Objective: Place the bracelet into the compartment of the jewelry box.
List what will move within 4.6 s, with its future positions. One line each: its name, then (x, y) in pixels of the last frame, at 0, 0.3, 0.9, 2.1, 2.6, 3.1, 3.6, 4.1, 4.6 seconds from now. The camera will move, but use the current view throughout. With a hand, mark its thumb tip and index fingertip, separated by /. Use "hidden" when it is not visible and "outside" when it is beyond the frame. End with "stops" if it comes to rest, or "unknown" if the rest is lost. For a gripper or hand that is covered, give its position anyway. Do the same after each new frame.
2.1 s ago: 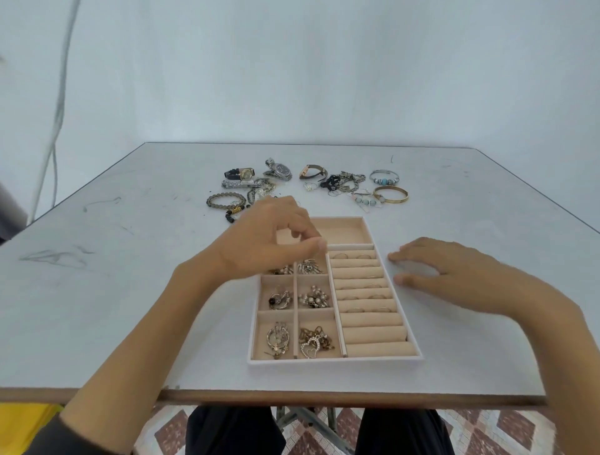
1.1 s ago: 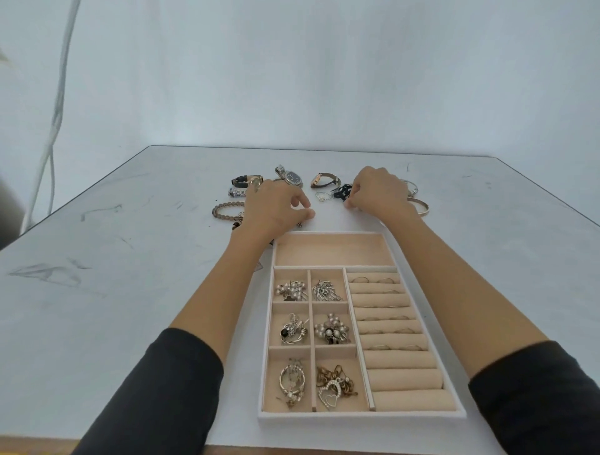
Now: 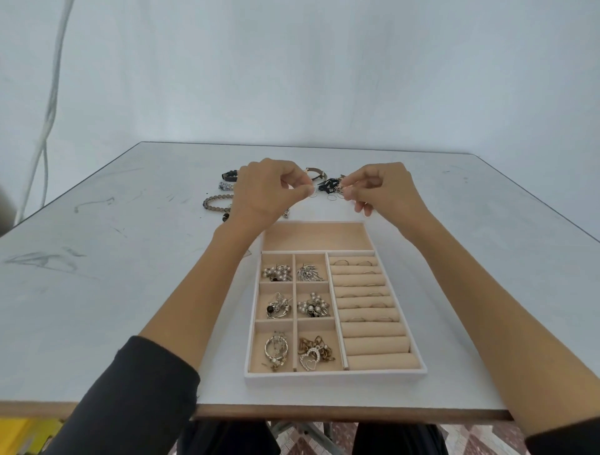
thin silver ring: (314, 190) (332, 207) (335, 252) (335, 258) (336, 260) (366, 310) (366, 327) stops
thin silver ring: (338, 194) (344, 212) (380, 305) (391, 331) stops
left hand: (316, 184)/(310, 185) (336, 201)/(332, 199) (341, 246)/(338, 241) (346, 256)/(339, 247) (342, 258)/(338, 250) (370, 313)/(369, 300) (375, 332)/(374, 321) (377, 338)/(374, 330) (368, 327)/(378, 329)
right hand: (347, 195)/(346, 190) (346, 210)/(347, 204) (386, 307)/(387, 296) (388, 327)/(392, 324) (404, 284)/(397, 274) (403, 293)/(398, 257) stops

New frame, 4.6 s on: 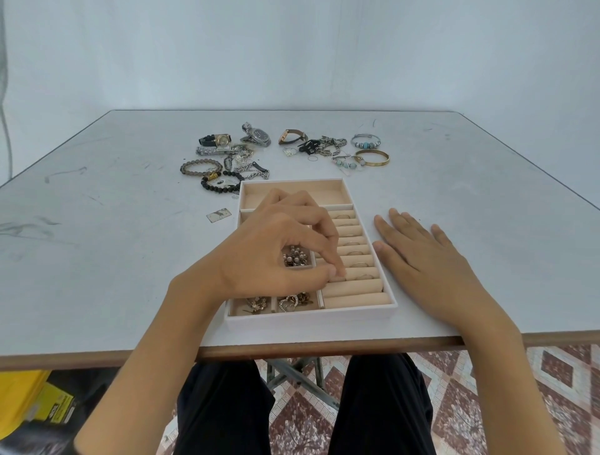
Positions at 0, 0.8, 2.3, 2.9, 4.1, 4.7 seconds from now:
pale bead bracelet with white flower: (290, 151) (290, 151) (290, 151) (288, 150) (281, 173) (293, 288)
thin pearl bracelet: hidden hidden hidden hidden (216, 137) (244, 175)
left hand: (342, 269)/(351, 271) (348, 261)/(342, 266) (228, 158)/(241, 156) (229, 161)/(237, 164) (223, 128)/(228, 127) (241, 165)/(246, 158)
right hand: (378, 240)/(375, 209) (379, 240)/(374, 210) (350, 177)/(362, 185) (291, 150)/(289, 144) (288, 171)/(279, 166) (290, 280)/(278, 277)

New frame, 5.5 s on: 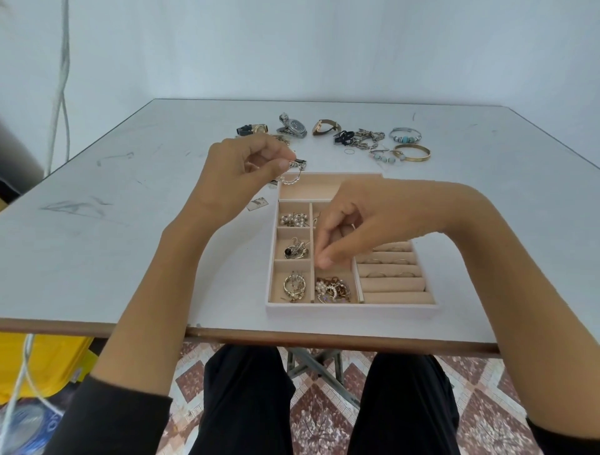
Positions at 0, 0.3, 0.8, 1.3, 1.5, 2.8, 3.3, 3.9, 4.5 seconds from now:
thin pearl bracelet: (290, 174) (298, 183) (307, 197) (289, 268) (290, 287) (298, 292) (297, 294) (300, 292) (291, 290)
left hand: (288, 161)/(292, 157) (298, 171)/(305, 166) (311, 187)/(318, 182) (301, 253)/(312, 247) (306, 273)/(315, 263) (314, 290)/(313, 286) (312, 289)/(309, 289) (315, 294)/(305, 285) (295, 217)/(298, 208)
right hand: (315, 262)/(312, 263) (383, 221)/(368, 208) (427, 255)/(405, 218) (425, 253)/(405, 218) (425, 254)/(405, 219) (426, 255)/(405, 220) (425, 255)/(405, 220) (425, 255)/(405, 221) (418, 247)/(401, 220)

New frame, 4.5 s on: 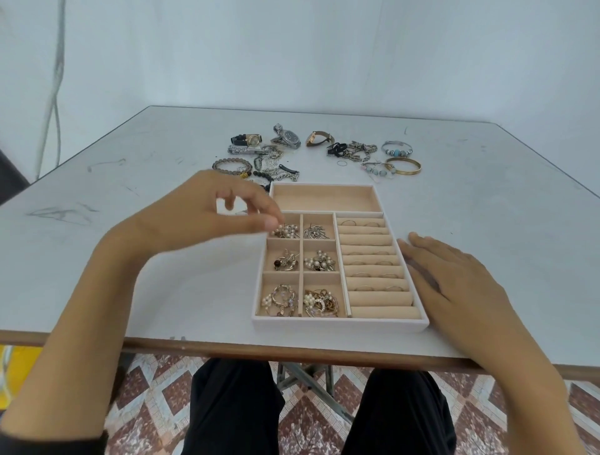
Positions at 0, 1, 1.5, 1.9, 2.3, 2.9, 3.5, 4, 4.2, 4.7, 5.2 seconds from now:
silver chain bracelet with black plate: (285, 174) (288, 175) (288, 150) (275, 119) (264, 109) (270, 115) (270, 96) stops
black cord bracelet: (337, 149) (337, 149) (337, 149) (330, 146) (326, 122) (329, 124) (326, 147) (317, 202) (314, 212) (315, 225) (316, 230)
left hand: (284, 229)/(287, 220) (282, 173)/(290, 163) (290, 139)/(285, 138) (278, 104)/(273, 112) (265, 91)/(264, 94) (274, 95)/(276, 80) (272, 72)/(283, 57) (276, 75)/(292, 57) (277, 77)/(294, 58) stops
right hand: (406, 261)/(390, 233) (389, 218)/(387, 222) (360, 152)/(352, 152) (342, 146)/(338, 145) (341, 124)/(336, 127) (339, 116)/(337, 121) (321, 144)/(313, 134) (313, 202)/(309, 192) (312, 214)/(307, 200) (317, 224)/(303, 216) (311, 232)/(305, 226)

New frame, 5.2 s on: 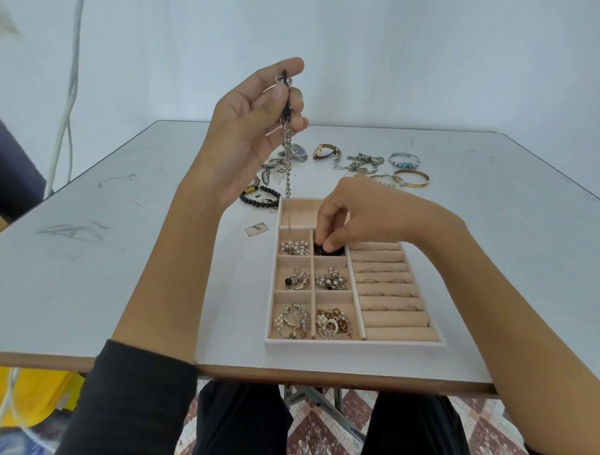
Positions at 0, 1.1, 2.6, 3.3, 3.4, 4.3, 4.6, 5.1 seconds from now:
silver chain bracelet with black plate: (286, 118) (295, 108) (293, 218) (300, 253) (301, 256) (297, 265) (297, 271) (295, 278)
left hand: (289, 99)/(306, 82) (295, 87)/(321, 64) (306, 199)/(322, 192) (303, 243)/(322, 233) (305, 246)/(322, 235) (310, 264)/(312, 251) (311, 276)/(313, 259) (306, 282)/(305, 273)
right hand: (322, 249)/(315, 243) (422, 274)/(398, 233) (417, 270)/(395, 237) stops

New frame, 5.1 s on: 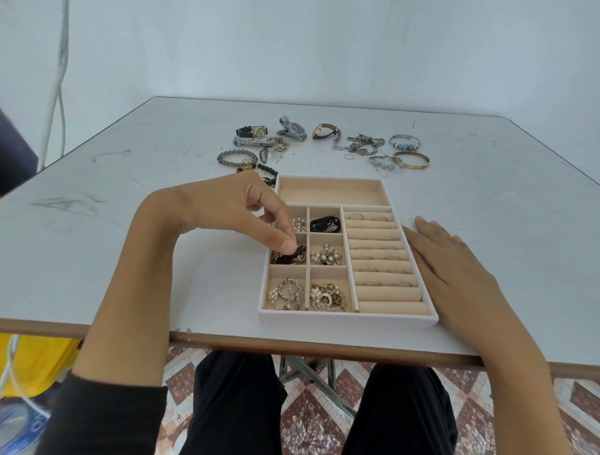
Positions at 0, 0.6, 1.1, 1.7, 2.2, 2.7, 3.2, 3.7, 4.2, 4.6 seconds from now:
left hand: (301, 255)/(300, 248) (299, 255)/(303, 245) (306, 254)/(298, 249) (299, 246)/(300, 237) (299, 253)/(306, 243) (297, 253)/(306, 245) (281, 199)/(285, 184) (280, 197)/(284, 185) (248, 178)/(266, 155) (269, 170)/(271, 165)

